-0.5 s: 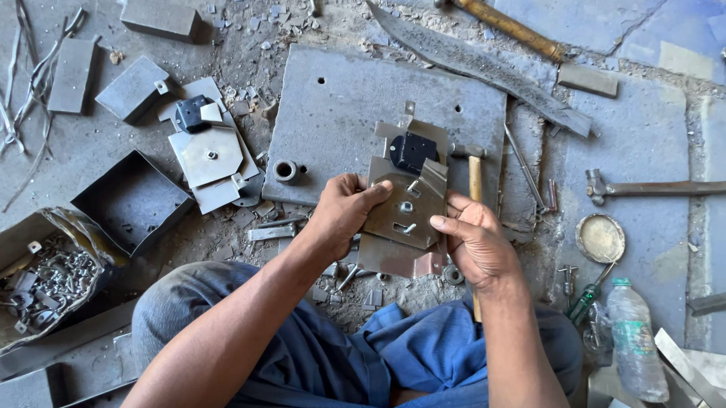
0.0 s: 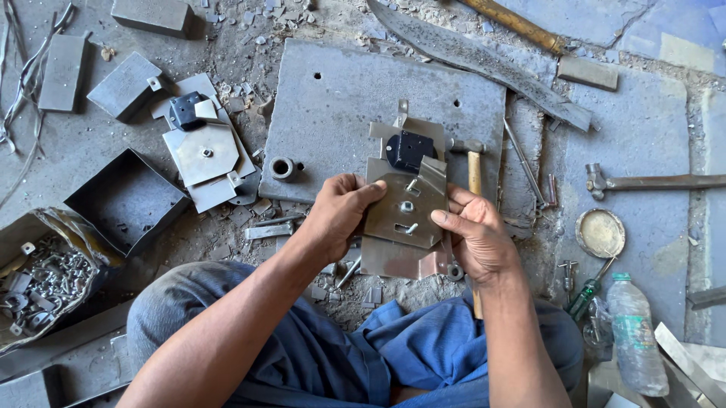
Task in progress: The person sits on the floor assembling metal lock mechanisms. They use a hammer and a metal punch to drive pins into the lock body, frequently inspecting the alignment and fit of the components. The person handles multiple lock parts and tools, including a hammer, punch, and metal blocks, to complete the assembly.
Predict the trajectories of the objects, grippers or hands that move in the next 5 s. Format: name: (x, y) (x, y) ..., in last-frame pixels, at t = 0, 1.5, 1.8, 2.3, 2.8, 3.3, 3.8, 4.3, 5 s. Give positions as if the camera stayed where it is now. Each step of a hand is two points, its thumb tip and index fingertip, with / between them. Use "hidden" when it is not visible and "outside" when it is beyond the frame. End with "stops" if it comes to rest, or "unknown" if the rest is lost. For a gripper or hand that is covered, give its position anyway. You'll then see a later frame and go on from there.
steel lock base plate with black block: (406, 195) (416, 201) (410, 203) (417, 207) (411, 205) (411, 206) (409, 204) (410, 203) (368, 146)
slotted steel plate with bent tab: (406, 206) (416, 216) (410, 215) (418, 220) (411, 216) (410, 216) (411, 215) (410, 215) (369, 160)
left hand: (381, 182)/(377, 193) (395, 207)/(389, 202) (392, 199)/(392, 203) (402, 224)/(400, 208) (393, 197)/(396, 202) (392, 198)/(393, 200) (394, 198)/(395, 200) (391, 191)/(395, 202) (348, 137)/(355, 143)
right hand: (436, 217)/(426, 185) (442, 209)/(436, 188) (439, 222)/(428, 193) (441, 206)/(434, 192) (439, 222)/(430, 191) (437, 224)/(428, 193) (438, 224)/(430, 193) (437, 223)/(429, 192) (391, 154)/(414, 112)

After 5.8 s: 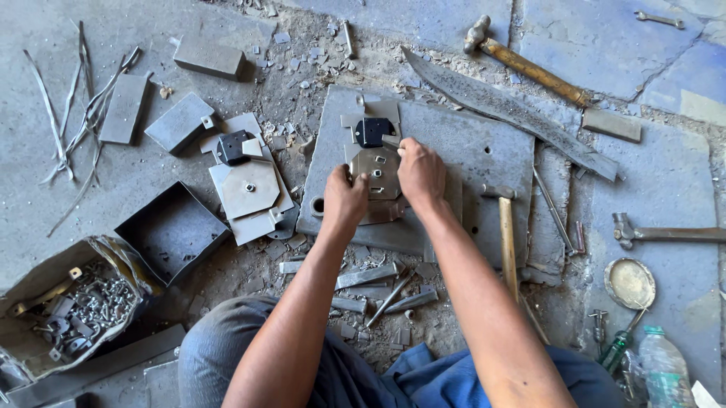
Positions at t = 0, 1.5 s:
slotted steel plate with bent tab: (377, 173) (469, 243)
left hand: (363, 173)/(349, 169) (372, 265)/(372, 261)
right hand: (406, 147)/(402, 147) (468, 249)/(495, 223)

